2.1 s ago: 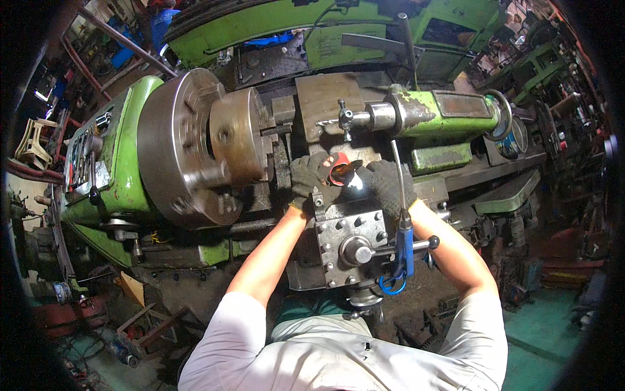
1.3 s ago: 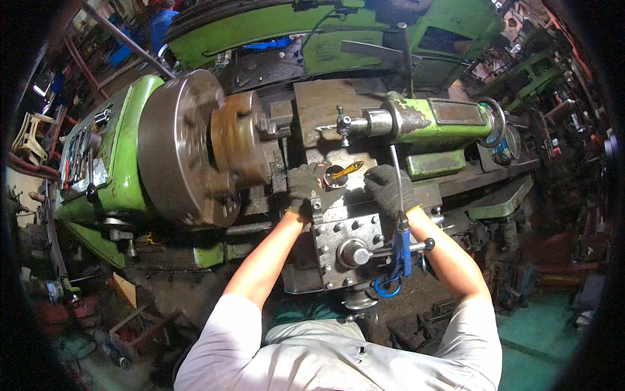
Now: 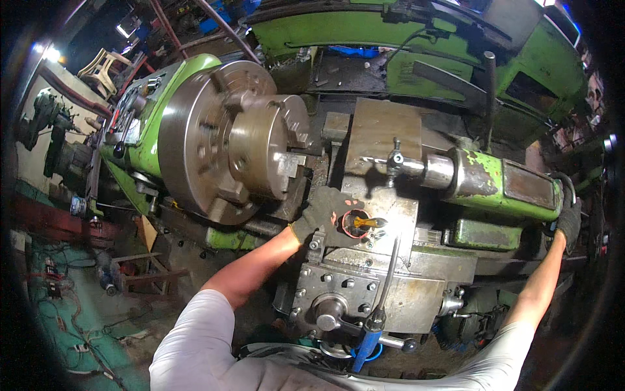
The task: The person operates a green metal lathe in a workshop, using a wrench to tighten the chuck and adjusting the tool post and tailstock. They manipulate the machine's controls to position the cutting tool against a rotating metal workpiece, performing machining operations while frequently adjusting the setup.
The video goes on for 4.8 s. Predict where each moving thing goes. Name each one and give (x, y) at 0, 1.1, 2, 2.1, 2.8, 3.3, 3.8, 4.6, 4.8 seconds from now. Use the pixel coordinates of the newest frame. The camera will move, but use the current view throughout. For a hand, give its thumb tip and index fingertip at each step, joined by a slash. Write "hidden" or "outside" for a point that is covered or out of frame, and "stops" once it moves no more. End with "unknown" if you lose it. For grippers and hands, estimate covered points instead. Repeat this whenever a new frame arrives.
small red oil can: (354, 224) (366, 205) (367, 201) (367, 200) (349, 174) (338, 184) (337, 193) (375, 203) (378, 203)
yellow-handled brush: (369, 223) (327, 221) (297, 219) (285, 216) (255, 180) (255, 180) (255, 180) (294, 216) (315, 211)
left hand: (349, 220)/(357, 207) (356, 201)/(360, 189) (356, 217)/(363, 186) (359, 218)/(364, 186) (353, 189)/(342, 163) (347, 201)/(334, 172) (344, 208)/(332, 179) (370, 217)/(372, 188) (367, 202)/(376, 184)
right hand: (569, 192)/(579, 198) (373, 225)/(381, 217) (375, 218)/(380, 212) (381, 211)/(381, 206) (371, 161)/(371, 168) (347, 159)/(353, 151) (369, 169)/(368, 171) (370, 221)/(389, 191) (387, 220)/(385, 208)

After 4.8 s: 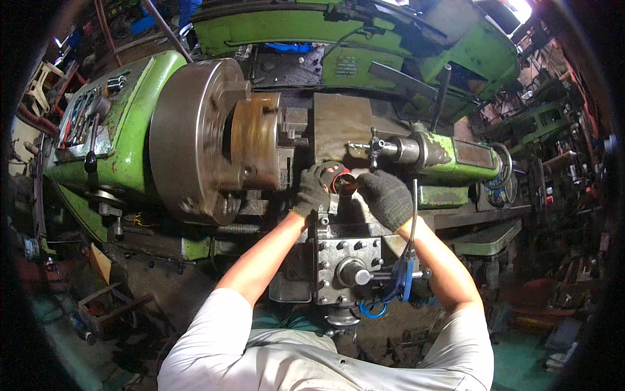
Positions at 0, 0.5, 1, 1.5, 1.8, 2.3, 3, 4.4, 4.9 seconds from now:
small red oil can: (343, 183) (341, 176) (342, 165) (345, 157) (345, 156) (346, 157) (346, 154) (340, 161) (343, 162)
yellow-handled brush: (352, 186) (350, 179) (362, 170) (362, 139) (362, 138) (357, 152) (364, 130) (355, 158) (350, 160)
left hand: (332, 183)/(338, 166) (335, 189)/(340, 166) (347, 179)/(339, 153) (348, 169)/(338, 148) (343, 169)/(336, 148) (346, 173)/(339, 147) (348, 174)/(338, 141) (330, 161)/(338, 145) (331, 169)/(338, 148)
right hand: (363, 192)/(359, 183) (372, 181)/(365, 171) (387, 165)/(384, 155) (382, 147)/(382, 131) (384, 147)/(382, 131) (386, 170)/(378, 158) (383, 108)/(382, 110) (375, 168)/(359, 158) (365, 165)/(352, 152)

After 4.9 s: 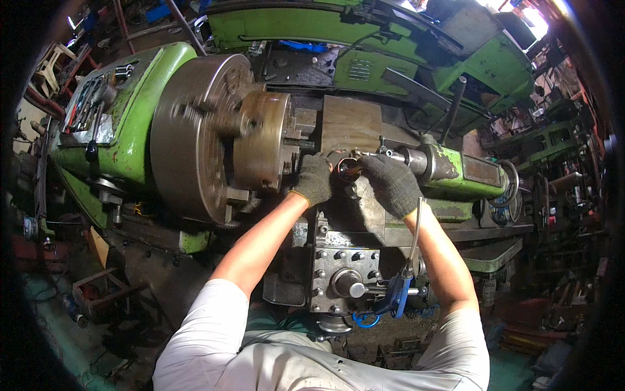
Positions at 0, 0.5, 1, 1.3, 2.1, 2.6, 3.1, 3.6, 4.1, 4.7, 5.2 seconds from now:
small red oil can: (348, 169) (349, 167) (355, 159) (354, 160) (347, 200) (350, 219) stops
yellow-handled brush: (355, 170) (378, 150) (378, 151) (377, 150) (355, 197) (360, 227) stops
metal tailstock handwheel: (508, 182) (508, 182) (508, 182) (508, 182) (508, 182) (508, 182) (500, 178) (495, 177) (490, 172) (504, 175) (500, 175)
left hand: (336, 175)/(344, 154) (345, 184)/(341, 159) (352, 171)/(349, 144) (343, 169)/(344, 146) (340, 210)/(344, 186) (302, 200)/(311, 198) (304, 238)/(291, 220) (300, 241)/(287, 220) (296, 235)/(287, 217) (326, 246)/(312, 222) (318, 257)/(296, 236)
right hand: (370, 175)/(358, 160) (395, 158)/(396, 145) (395, 157)/(393, 141) (388, 148)/(387, 133) (363, 205)/(361, 188) (474, 237)/(476, 231) (509, 171)/(510, 162) (507, 170)/(503, 167) (534, 218)/(529, 217) (506, 188)/(516, 191) (504, 175)/(512, 179)

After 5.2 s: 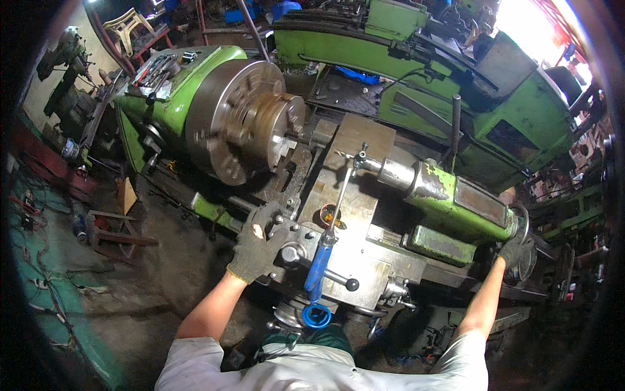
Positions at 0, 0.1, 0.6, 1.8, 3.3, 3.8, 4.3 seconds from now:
green lathe tailstock: (461, 209) (462, 209) (461, 205) (447, 198) (446, 198) (441, 208) (441, 208)
metal tailstock handwheel: (518, 229) (520, 230) (523, 229) (511, 219) (507, 223) (505, 233) (505, 233)
left hand: (286, 231)/(275, 206) (284, 230)/(273, 206) (291, 234)/(285, 204) (288, 237)/(282, 206) (290, 253)/(280, 220) (256, 246)/(257, 229) (232, 285)/(229, 284)
right hand: (521, 228)/(530, 235) (524, 227)/(528, 236) (530, 213)/(526, 216) (518, 217)/(516, 212) (520, 214)/(513, 211) (445, 313)/(451, 312) (358, 362)/(364, 360)

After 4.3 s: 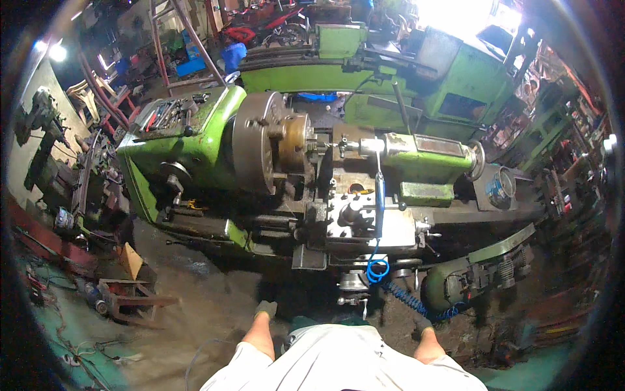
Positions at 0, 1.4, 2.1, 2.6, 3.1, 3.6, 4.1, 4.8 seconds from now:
left hand: (273, 303)/(269, 305) (278, 299)/(275, 299) (277, 300)/(274, 302) (278, 303)/(274, 303) (279, 304)/(277, 305) (282, 304)/(279, 306) (283, 307)/(282, 308) (288, 308)/(286, 307)
right hand: (411, 323)/(414, 321) (379, 322)/(380, 326) (379, 319)/(382, 320) (377, 331)/(382, 328) (381, 320)/(383, 323) (383, 324)/(386, 321) (390, 313)/(391, 316) (392, 311)/(394, 310)

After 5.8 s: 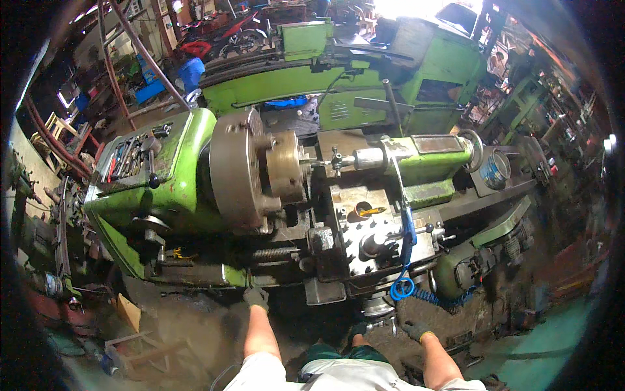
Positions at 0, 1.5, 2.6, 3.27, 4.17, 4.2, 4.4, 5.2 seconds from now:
blue air blow gun: (408, 230) (420, 168) (354, 180) (359, 181) (356, 182) (356, 182) (354, 182) (351, 187)
left hand: (257, 284)/(258, 284) (370, 208)/(360, 204) (370, 219)/(358, 207) (368, 218)/(354, 196) (367, 219)/(353, 196) (367, 219)/(353, 196) (367, 218)/(353, 196) (366, 220)/(353, 202)
right hand: (404, 328)/(408, 323) (418, 183)/(411, 167) (357, 185)/(357, 173) (365, 187)/(360, 174) (363, 190)/(357, 173) (362, 190)/(357, 173) (361, 191)/(356, 174) (360, 194)/(357, 179)

